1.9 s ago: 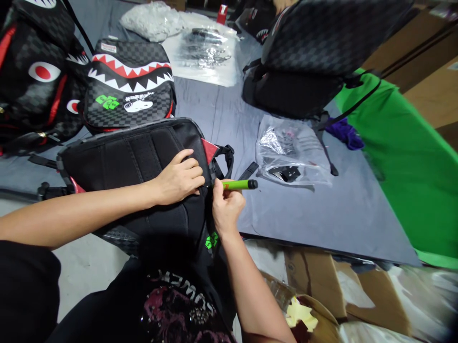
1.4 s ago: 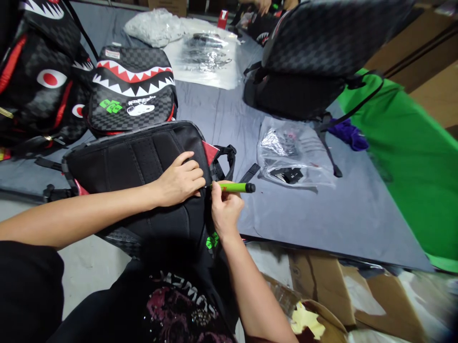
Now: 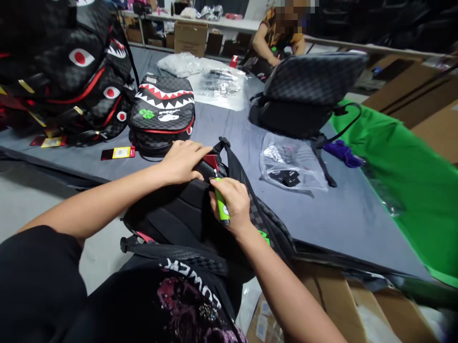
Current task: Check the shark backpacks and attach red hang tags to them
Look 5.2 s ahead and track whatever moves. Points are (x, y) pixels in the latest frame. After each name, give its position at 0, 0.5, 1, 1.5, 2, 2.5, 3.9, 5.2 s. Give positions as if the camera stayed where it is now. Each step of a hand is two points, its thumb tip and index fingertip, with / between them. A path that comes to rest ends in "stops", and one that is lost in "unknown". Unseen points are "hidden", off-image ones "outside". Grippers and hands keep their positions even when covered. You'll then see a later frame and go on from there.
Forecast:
black checkered shark backpack: (200, 214) (202, 210) (202, 209) (201, 205) stops
green marker pen: (221, 202) (230, 197) (227, 188) (229, 187) (220, 185) (215, 183) stops
left hand: (204, 171)/(214, 147) (206, 184)/(226, 147) (208, 176)/(224, 148) (209, 174)/(223, 148) (202, 171)/(220, 147) (198, 171)/(211, 146) stops
right hand: (215, 193)/(210, 184) (219, 193)/(223, 179) (216, 184)/(214, 180) (221, 187)/(216, 183) (213, 185)/(211, 179) (205, 182)/(205, 178) stops

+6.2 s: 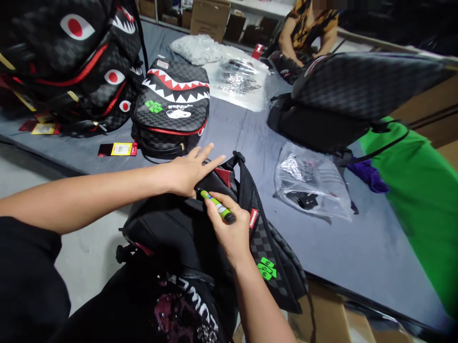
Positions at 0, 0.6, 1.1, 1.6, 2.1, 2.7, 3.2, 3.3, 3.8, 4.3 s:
black checkered shark backpack: (204, 233) (210, 240) (213, 241) (211, 240) (208, 240) (208, 237) (209, 235) (208, 235) stops
green marker pen: (217, 206) (217, 209) (209, 213) (193, 206) (195, 203) (193, 200) stops
left hand: (193, 196)/(224, 157) (184, 184)/(218, 155) (181, 183)/(197, 147) (175, 184)/(188, 151) stops
right hand: (207, 200)/(206, 194) (208, 205)/(206, 198) (198, 215)/(198, 203) (187, 207)/(181, 196) (188, 203)/(182, 193) (188, 204)/(179, 191) (188, 202)/(179, 190) stops

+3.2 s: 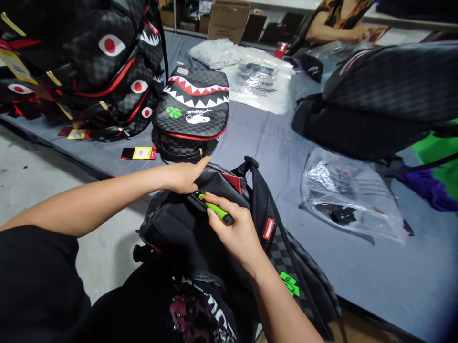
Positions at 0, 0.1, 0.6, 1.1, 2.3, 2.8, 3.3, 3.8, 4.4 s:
black checkered shark backpack: (229, 246) (227, 246) (225, 244) (224, 244) (225, 244) (225, 244) (211, 234) (218, 238) (219, 240)
green marker pen: (215, 208) (213, 208) (213, 207) (213, 207) (213, 206) (219, 206) (375, 233) (372, 233) (367, 234)
small black card with pink mark: hidden hidden hidden hidden hidden hidden (352, 211) (322, 212) (316, 216)
right hand: (208, 209)/(199, 196) (208, 209)/(199, 196) (208, 208)/(201, 196) (207, 207)/(200, 196) (209, 207)/(203, 196) (208, 205)/(201, 196) (366, 229)/(358, 219) (318, 214)/(312, 211) (340, 210)/(326, 211)

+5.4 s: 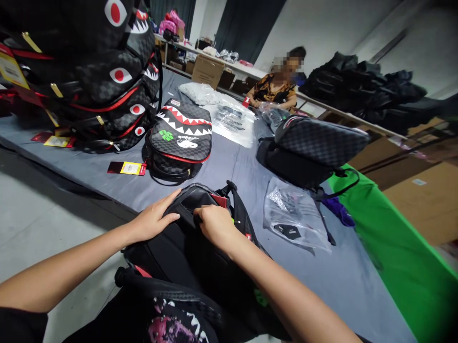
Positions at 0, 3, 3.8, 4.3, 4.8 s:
black checkered shark backpack: (197, 248) (371, 102) stops
black checkered shark backpack: (179, 141) (179, 141) (209, 184) (238, 224) (266, 264)
left hand: (179, 214)/(181, 190) (250, 169)/(264, 151) (216, 144)/(211, 143) (209, 269)/(219, 236) (220, 317)/(223, 301)

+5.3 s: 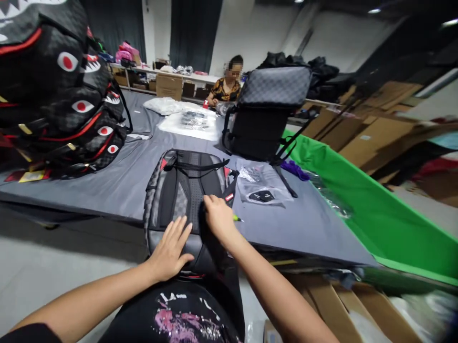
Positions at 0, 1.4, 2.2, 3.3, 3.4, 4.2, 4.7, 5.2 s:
black checkered shark backpack: (190, 212) (183, 202) (180, 207) (178, 206) (179, 207) (176, 203) (177, 201) (173, 196)
green marker pen: (235, 218) (236, 208) (230, 215) (237, 190) (238, 188) (236, 195) (237, 201) (234, 202)
left hand: (192, 256)/(195, 230) (229, 201)/(215, 190) (206, 199)/(206, 192) (205, 187)/(204, 176) (199, 173)/(196, 160) (213, 193)/(208, 187) (214, 202)/(211, 198) (213, 204)/(210, 202)
right hand: (209, 209)/(205, 205) (224, 207)/(226, 201) (223, 212)/(225, 206) (211, 197)/(211, 200) (210, 192)/(209, 196) (229, 191)/(231, 190) (230, 195)/(229, 196) (220, 196)/(221, 201)

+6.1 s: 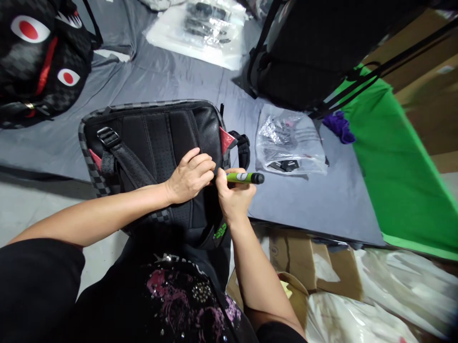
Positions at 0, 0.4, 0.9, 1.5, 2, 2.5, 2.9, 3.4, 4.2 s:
green marker pen: (240, 177) (246, 175) (244, 173) (253, 174) (242, 180) (246, 176) (241, 169) (238, 165) (248, 167)

